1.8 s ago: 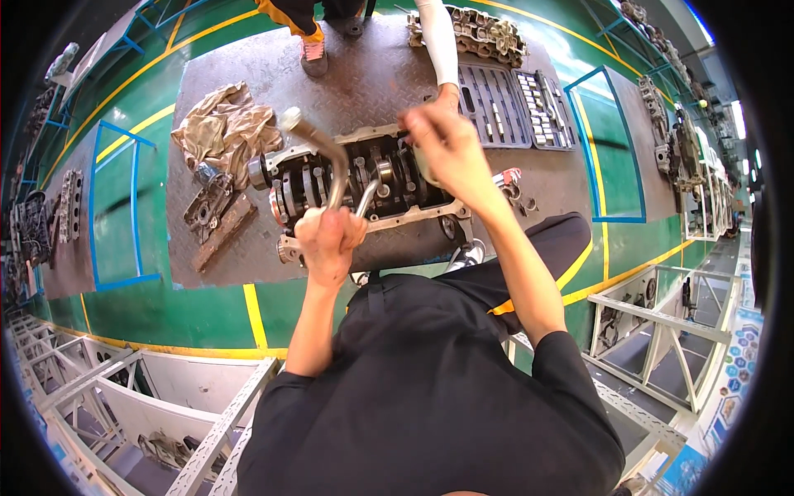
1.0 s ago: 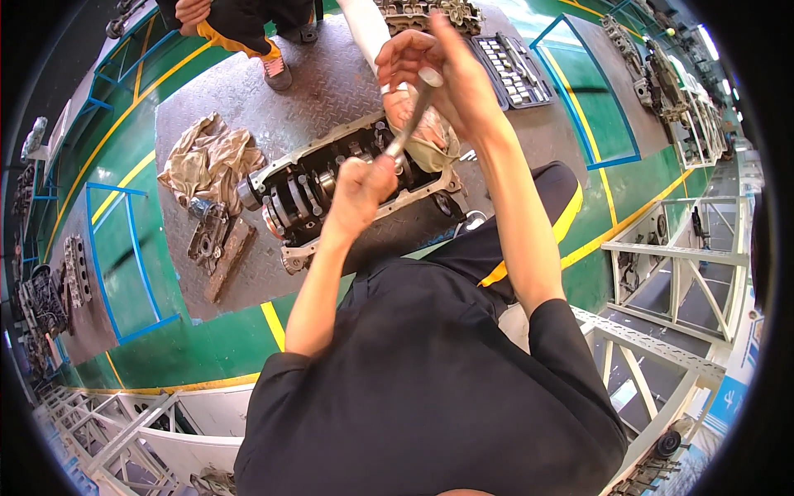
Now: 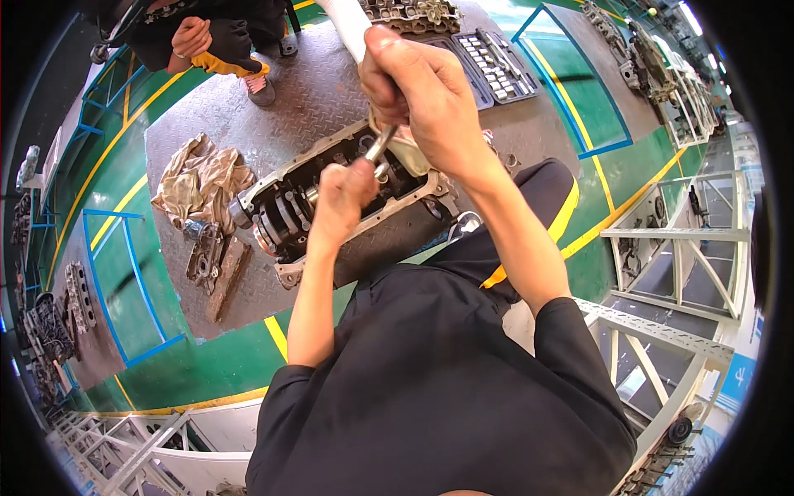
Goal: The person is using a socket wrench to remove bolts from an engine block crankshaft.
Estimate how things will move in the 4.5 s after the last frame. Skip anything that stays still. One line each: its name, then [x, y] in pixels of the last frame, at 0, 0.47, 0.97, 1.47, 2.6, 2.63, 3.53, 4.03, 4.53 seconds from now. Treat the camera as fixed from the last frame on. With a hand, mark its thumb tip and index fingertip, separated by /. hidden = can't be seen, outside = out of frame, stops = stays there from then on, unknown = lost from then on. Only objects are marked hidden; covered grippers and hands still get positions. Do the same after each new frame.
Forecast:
metal crank-shaped socket wrench: [370, 156] [394, 209] [370, 139] hidden [372, 162] [372, 161] [376, 160] [347, 122] [337, 105]
left hand: [362, 159]/[351, 202] [416, 182]/[411, 190] [388, 128]/[390, 138] [418, 156]/[414, 157] [391, 160]/[385, 158] [394, 157]/[390, 156] [364, 113]/[356, 120] [421, 90]/[420, 76] [363, 115]/[361, 130]
right hand: [370, 44]/[372, 95] [335, 71]/[322, 84] [400, 38]/[390, 60] [385, 88]/[373, 88] [378, 63]/[380, 67] [372, 67]/[373, 71] [367, 59]/[369, 60] [352, 99]/[357, 97] [390, 10]/[396, 60]

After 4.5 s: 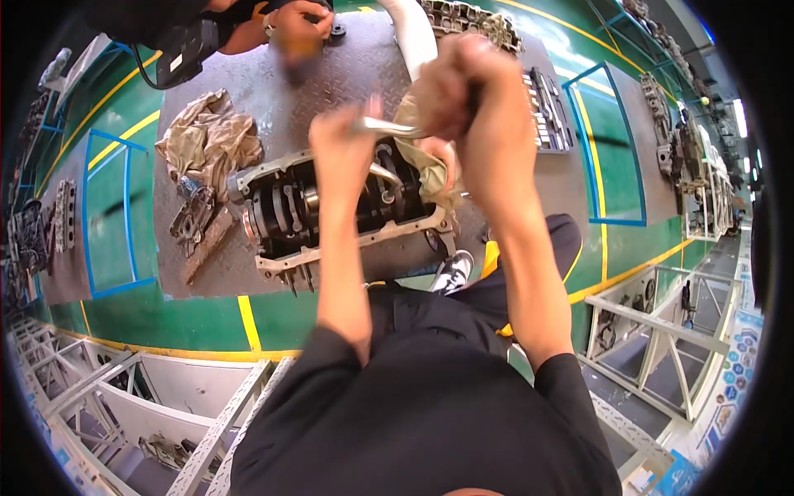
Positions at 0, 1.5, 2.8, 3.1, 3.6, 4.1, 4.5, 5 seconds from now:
metal crank-shaped socket wrench: [363, 126] [256, 142] hidden hidden [279, 99] [270, 133] [264, 163] [315, 151]
left hand: [389, 139]/[382, 153] [248, 120]/[261, 159] [347, 90]/[345, 87] [331, 123]/[308, 105] [309, 110]/[316, 117] [351, 150]/[338, 164] [312, 151]/[316, 153] [356, 135]/[345, 164]
right hand: [460, 42]/[445, 104] [249, 59]/[261, 91] [254, 59]/[261, 72] [216, 73]/[224, 90] [299, 39]/[301, 55] [241, 71]/[248, 71] [269, 54]/[269, 66] [196, 88]/[211, 97]

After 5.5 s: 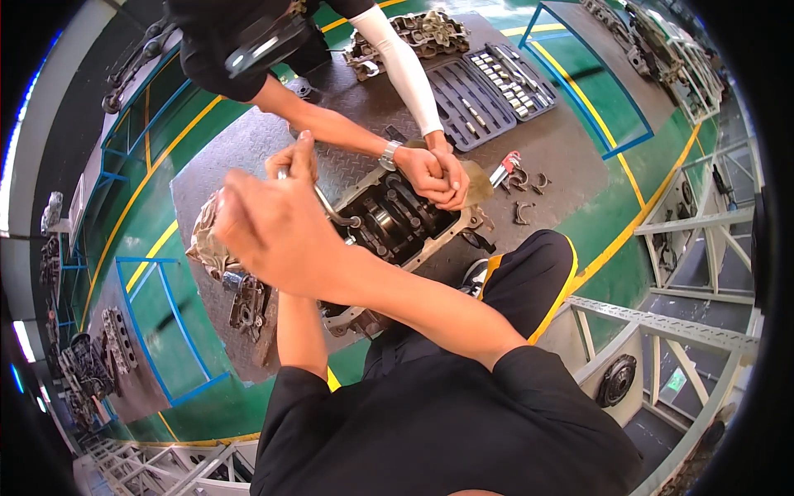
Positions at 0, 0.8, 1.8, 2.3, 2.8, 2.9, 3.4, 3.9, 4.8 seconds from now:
metal crank-shaped socket wrench: [298, 181] hidden [351, 229] [278, 173] [307, 278] [313, 274] [287, 263] [302, 268] [367, 273]
left hand: [298, 164]/[299, 161] [378, 176]/[375, 175] [380, 179]/[369, 175] [317, 132]/[316, 135] [340, 250]/[340, 249] [344, 249]/[344, 255] [278, 268]/[292, 286] [292, 277]/[311, 289] [360, 296]/[363, 314]
right hand: [227, 198]/[246, 203] [249, 188]/[250, 184] [247, 144]/[273, 168] [272, 93]/[297, 134] [335, 103]/[362, 197] [329, 134]/[360, 200] [348, 174]/[352, 172] [354, 218]/[354, 206] [231, 273]/[243, 272]

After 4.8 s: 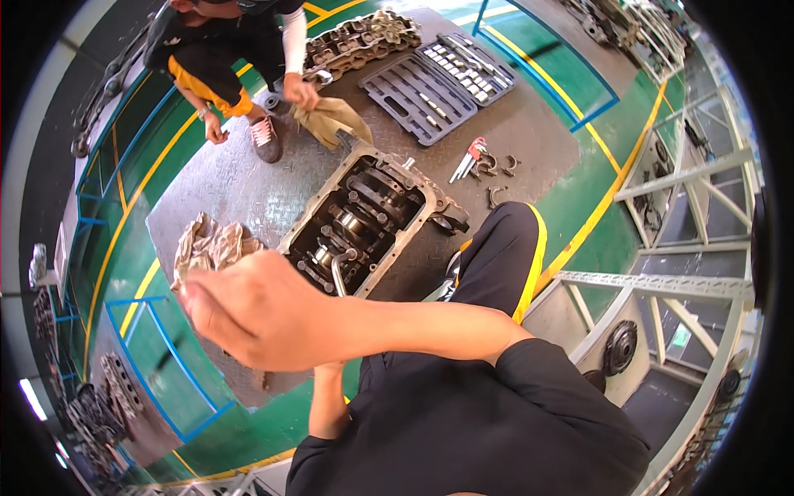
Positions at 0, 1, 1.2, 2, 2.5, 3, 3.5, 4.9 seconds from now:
metal crank-shaped socket wrench: [337, 283] [335, 252] [285, 227] [353, 224] [285, 217] [363, 245] [262, 235] [298, 215]
left hand: [338, 306]/[345, 323] [345, 278]/[342, 293] [279, 183]/[285, 211] [232, 162]/[253, 199] [284, 198]/[301, 226] [331, 239]/[335, 263] [322, 235]/[327, 226] [332, 186]/[333, 192]
right hand: [198, 301]/[210, 298] [212, 240]/[229, 243] [220, 295]/[236, 289] [233, 236]/[253, 224] [212, 324]/[232, 309] [215, 236]/[237, 232] [242, 228]/[245, 195] [272, 139]/[299, 180]

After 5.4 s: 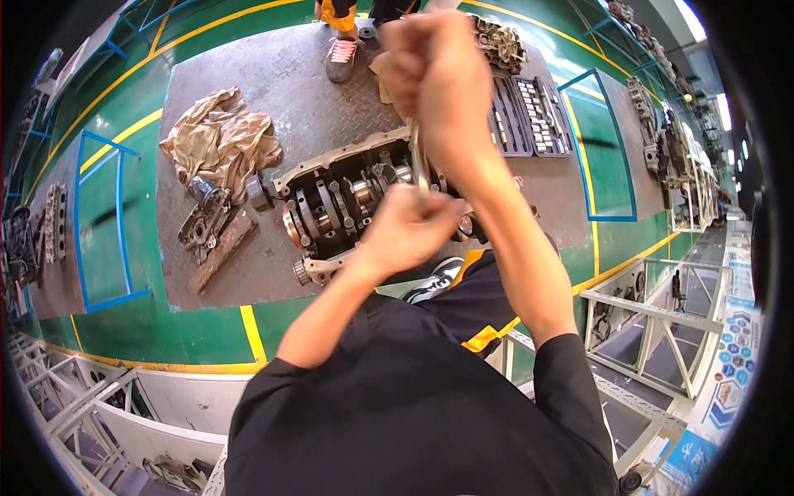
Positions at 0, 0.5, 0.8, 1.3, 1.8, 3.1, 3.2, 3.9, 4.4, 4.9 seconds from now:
metal crank-shaped socket wrench: [422, 190] [458, 197] [497, 113] [162, 283] [171, 347] [349, 205] [352, 236] hidden hidden hidden
left hand: [455, 192]/[446, 197] [468, 185]/[454, 202] [514, 114]/[500, 125] [161, 268]/[188, 308] [154, 353]/[191, 367] [354, 164]/[348, 165] [387, 185]/[377, 162] [344, 120]/[306, 91] [313, 139]/[314, 137] [307, 112]/[307, 128]
right hand: [427, 27]/[423, 85] [463, 48]/[460, 65] [668, 90]/[662, 137] [391, 212]/[398, 199] [392, 205]/[393, 180] [261, 107]/[288, 130] [231, 128]/[263, 140] [322, 98]/[310, 98] [260, 97]/[259, 64] [294, 106]/[321, 78]

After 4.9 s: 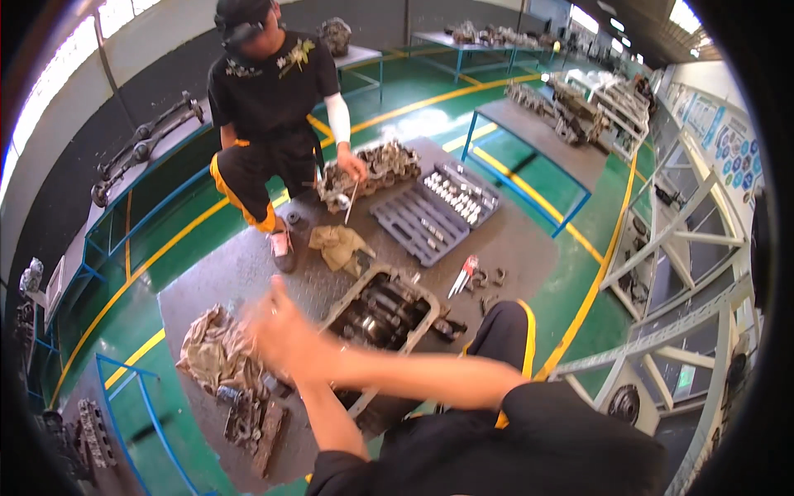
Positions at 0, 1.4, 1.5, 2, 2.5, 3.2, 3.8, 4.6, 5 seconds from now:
metal crank-shaped socket wrench: hidden hidden [283, 336] [287, 335] [291, 334] [300, 363] [287, 361] [232, 373] [240, 371]
left hand: [272, 322]/[279, 332] [305, 343]/[293, 342] [310, 318]/[291, 321] [268, 357]/[260, 345] [323, 304]/[325, 330] [324, 337]/[315, 347] [297, 332]/[306, 345] [220, 337]/[247, 357] [230, 334]/[256, 359]
right hand: [258, 331]/[264, 305] [227, 335]/[230, 330] [213, 370]/[225, 367] [238, 305]/[241, 305] [220, 356]/[230, 356] [216, 351]/[224, 349] [236, 298]/[243, 301] [332, 359]/[324, 356] [328, 352]/[316, 348]

